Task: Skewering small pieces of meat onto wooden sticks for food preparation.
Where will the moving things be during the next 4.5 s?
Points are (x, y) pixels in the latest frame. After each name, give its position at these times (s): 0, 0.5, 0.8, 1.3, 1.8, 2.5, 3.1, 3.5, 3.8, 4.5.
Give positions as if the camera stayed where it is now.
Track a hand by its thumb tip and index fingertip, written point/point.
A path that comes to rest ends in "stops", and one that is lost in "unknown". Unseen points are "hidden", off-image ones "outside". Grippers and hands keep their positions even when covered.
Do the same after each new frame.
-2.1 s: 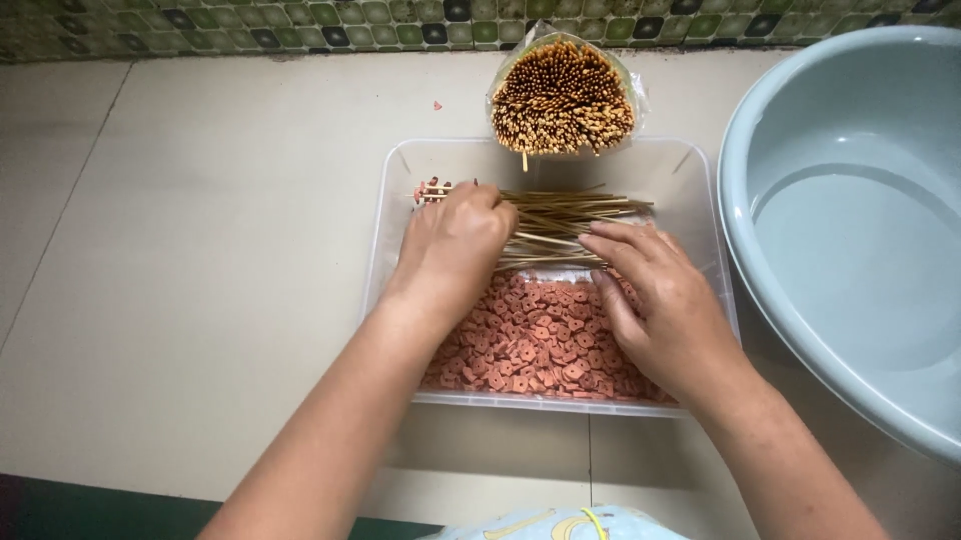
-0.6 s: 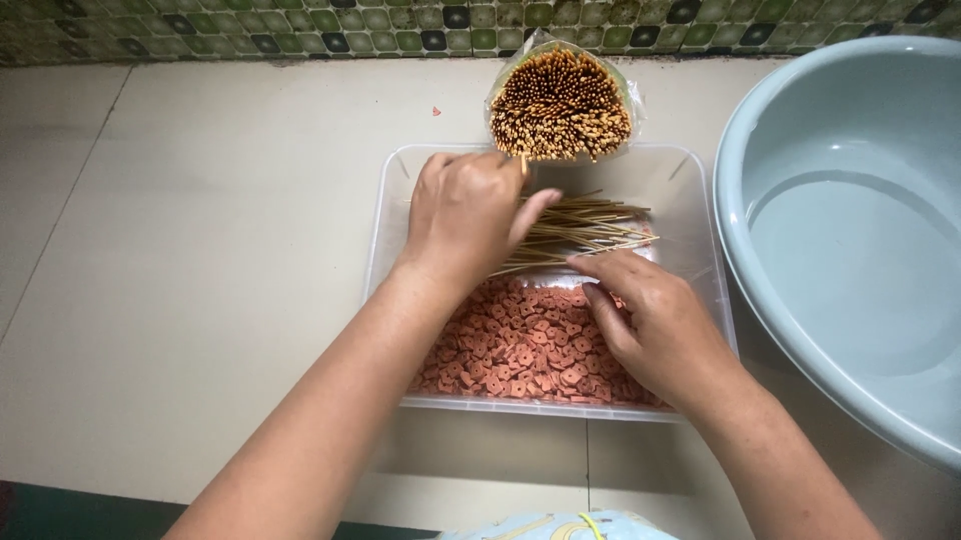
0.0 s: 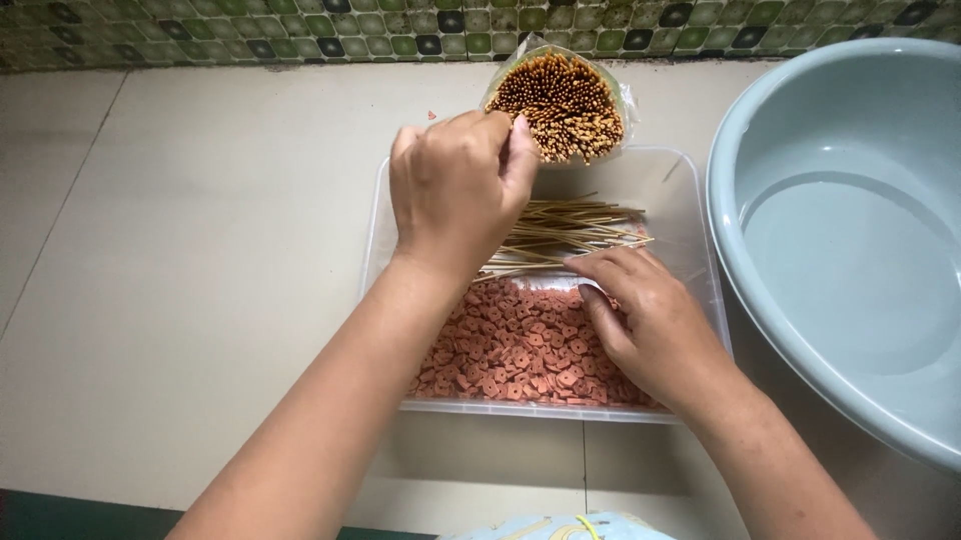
wooden skewer: (518, 126) (549, 170) (586, 220) (550, 231) (515, 236) (469, 227) (490, 209) (462, 285) (490, 293) (519, 241)
left hand: (520, 128)/(505, 167) (550, 140)/(518, 192) (470, 201)/(493, 253) (499, 214)/(509, 202) (439, 200)/(450, 208) (342, 164)/(335, 182) (493, 214)/(493, 201) (512, 283)/(541, 270) (540, 297)/(544, 265) (489, 257)/(470, 219)
right hand: (589, 294)/(569, 271) (595, 282)/(580, 233) (613, 256)/(656, 172) (616, 264)/(620, 208) (605, 293)/(570, 245) (599, 286)/(588, 267) (557, 328)/(556, 322) (584, 296)/(567, 277) (568, 327)/(548, 248) (604, 288)/(571, 266)

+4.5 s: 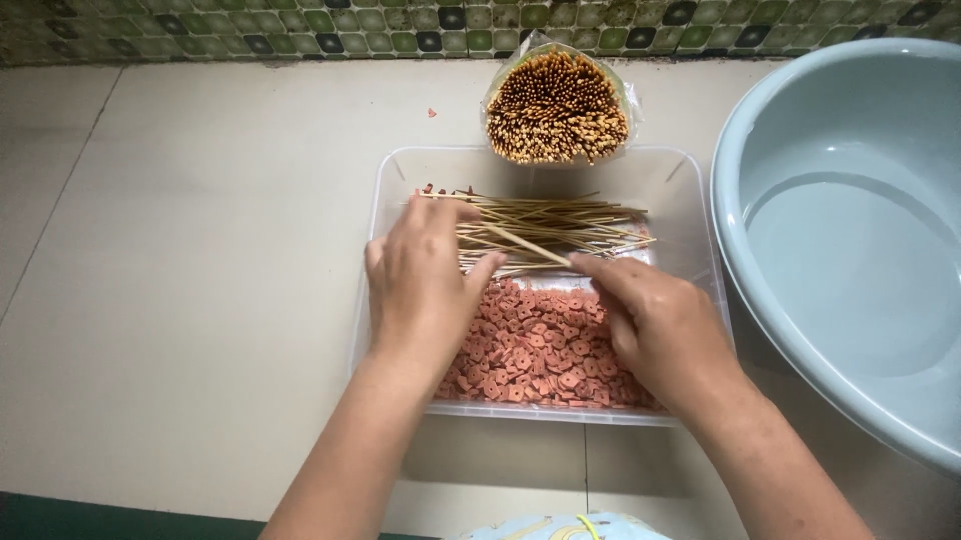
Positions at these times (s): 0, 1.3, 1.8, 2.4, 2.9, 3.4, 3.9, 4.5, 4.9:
wooden skewer: (521, 241) (519, 231) (520, 236) (517, 245) (525, 236) (547, 267) hidden hidden hidden
left hand: (490, 258)/(470, 219) (552, 348)/(566, 338) (485, 235)/(481, 221) (478, 223)/(471, 203) (495, 221)/(497, 208) (531, 261)/(535, 257) (480, 193)/(483, 207) (472, 190)/(483, 198) (529, 161)/(503, 165)

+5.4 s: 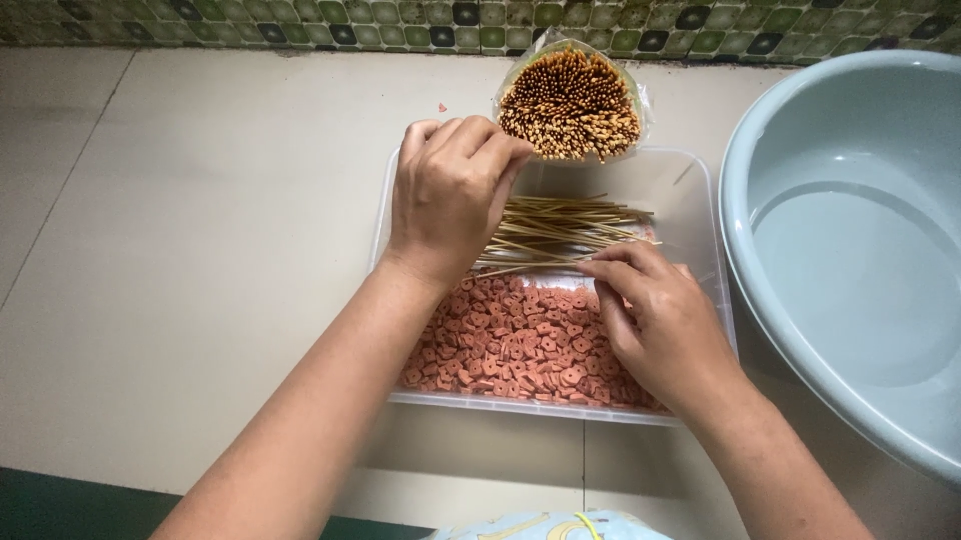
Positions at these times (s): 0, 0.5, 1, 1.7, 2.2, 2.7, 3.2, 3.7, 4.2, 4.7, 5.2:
wooden skewer: hidden hidden (539, 149) (540, 212) (534, 223) (529, 226) (524, 231) stops
small pink meat slice: hidden hidden hidden hidden hidden hidden hidden hidden hidden (497, 217) (478, 200)
left hand: (524, 150)/(519, 155) (518, 140)/(521, 140) (504, 91)/(498, 93) (574, 306)/(582, 292) (589, 398)/(587, 380) (558, 393)/(570, 389) (542, 396)/(568, 385) (564, 380)/(571, 377) (556, 387)/(584, 375) (501, 223)/(504, 194) (472, 200)/(469, 183)
right hand: (606, 291)/(585, 278) (610, 296)/(584, 270) (602, 276)/(609, 211) (623, 282)/(598, 234) (618, 285)/(592, 242) (613, 285)/(589, 244) (613, 285)/(591, 248) (612, 287)/(590, 250) (612, 288)/(590, 252) (618, 310)/(573, 255) (602, 310)/(574, 259)

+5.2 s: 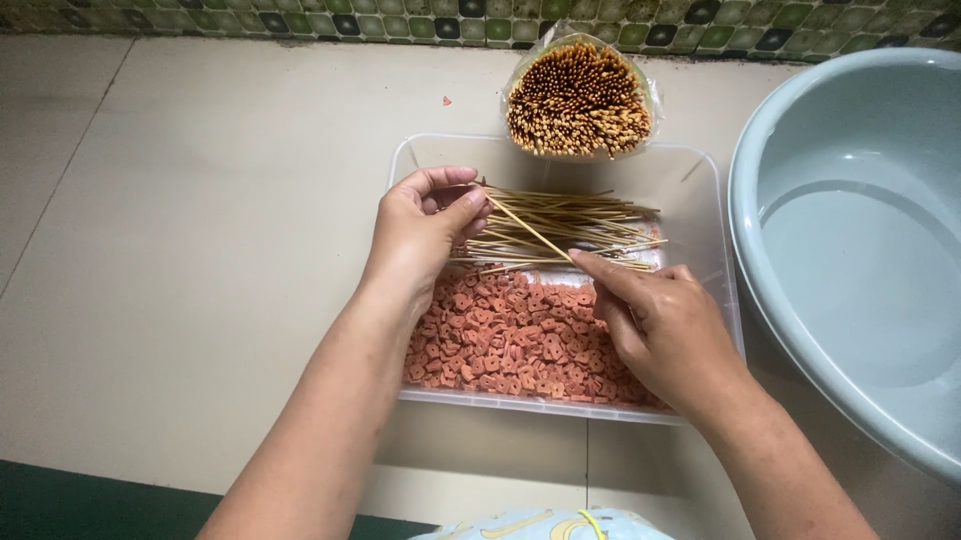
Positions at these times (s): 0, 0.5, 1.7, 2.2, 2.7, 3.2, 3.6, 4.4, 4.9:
wooden skewer: (535, 233) (534, 236) (541, 232) (553, 269) hidden hidden hidden hidden hidden
left hand: (478, 196)/(474, 179) (474, 194)/(469, 177) (498, 206)/(505, 169) (539, 273)/(546, 268) (481, 217)/(494, 205) (468, 211)/(480, 194) (503, 171)/(499, 155) (508, 142)/(519, 136) (493, 132)/(505, 113)

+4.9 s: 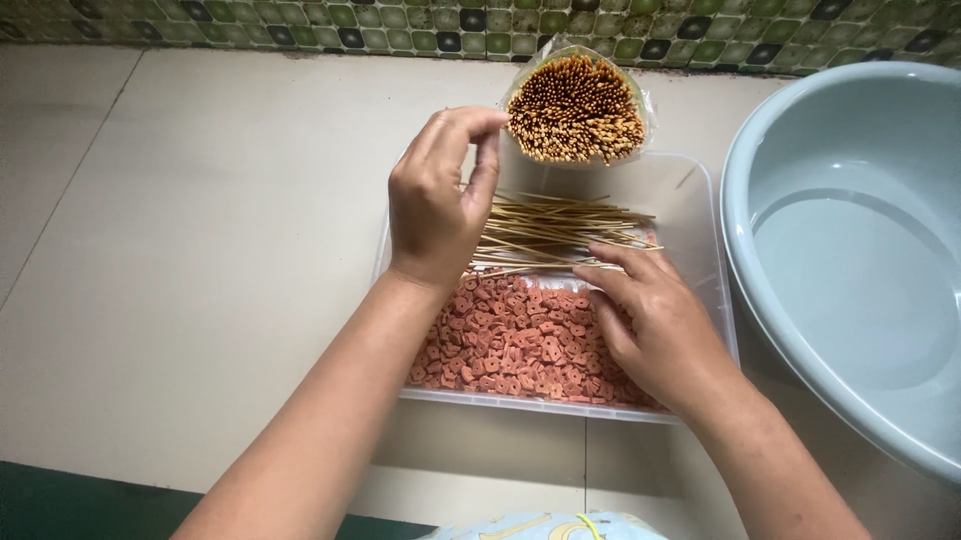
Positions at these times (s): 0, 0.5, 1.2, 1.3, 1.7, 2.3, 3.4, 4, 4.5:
wooden skewer: (508, 118) (438, 92) (536, 234) (531, 225) (529, 234) (556, 215) (524, 270) (522, 270) (523, 260)
left hand: (493, 135)/(504, 116) (358, 29)/(345, 5) (479, 149)/(461, 129) (464, 154)/(453, 134) (460, 189)/(456, 149) (471, 210)/(459, 168) (534, 364)/(543, 349) (548, 360)/(570, 345) (548, 356)/(582, 309)
right hand: (601, 305)/(579, 272) (598, 298)/(581, 258) (604, 307)/(571, 260) (593, 296)/(573, 254) (617, 319)/(571, 251) (621, 322)/(565, 234) (618, 313)/(574, 272) (622, 319)/(573, 273) (622, 315)/(580, 269)

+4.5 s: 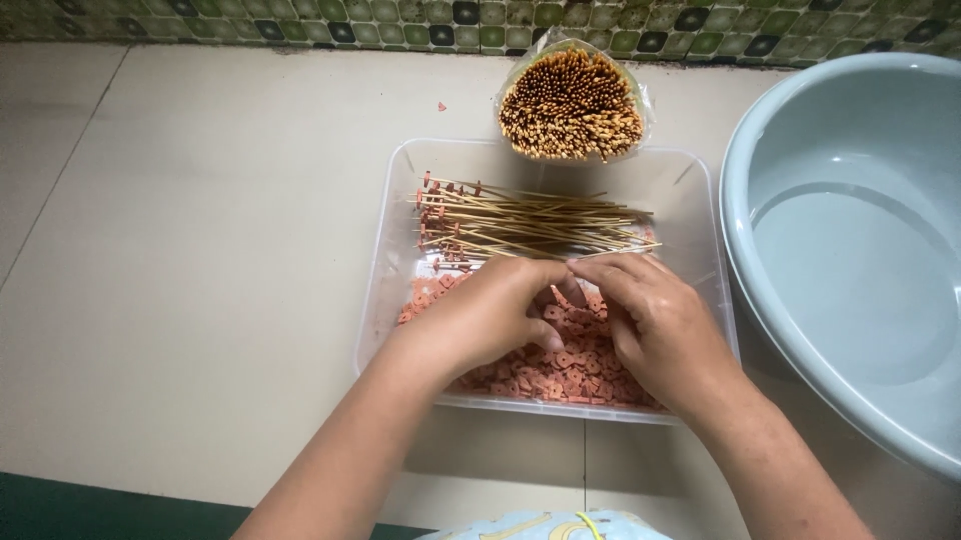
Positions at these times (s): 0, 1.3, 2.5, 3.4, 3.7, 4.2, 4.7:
wooden skewer: (518, 255) (531, 235) (532, 236) (547, 237) hidden hidden hidden
left hand: (545, 352)/(578, 303) (464, 213)/(456, 188) (463, 216)/(471, 190) (502, 222)/(504, 232) (479, 193)/(483, 197) (513, 154)/(502, 158) (507, 114)/(497, 125)
right hand: (619, 309)/(576, 263) (621, 296)/(588, 252) (621, 296)/(586, 256) (619, 280)/(606, 232) (614, 285)/(599, 235) stops

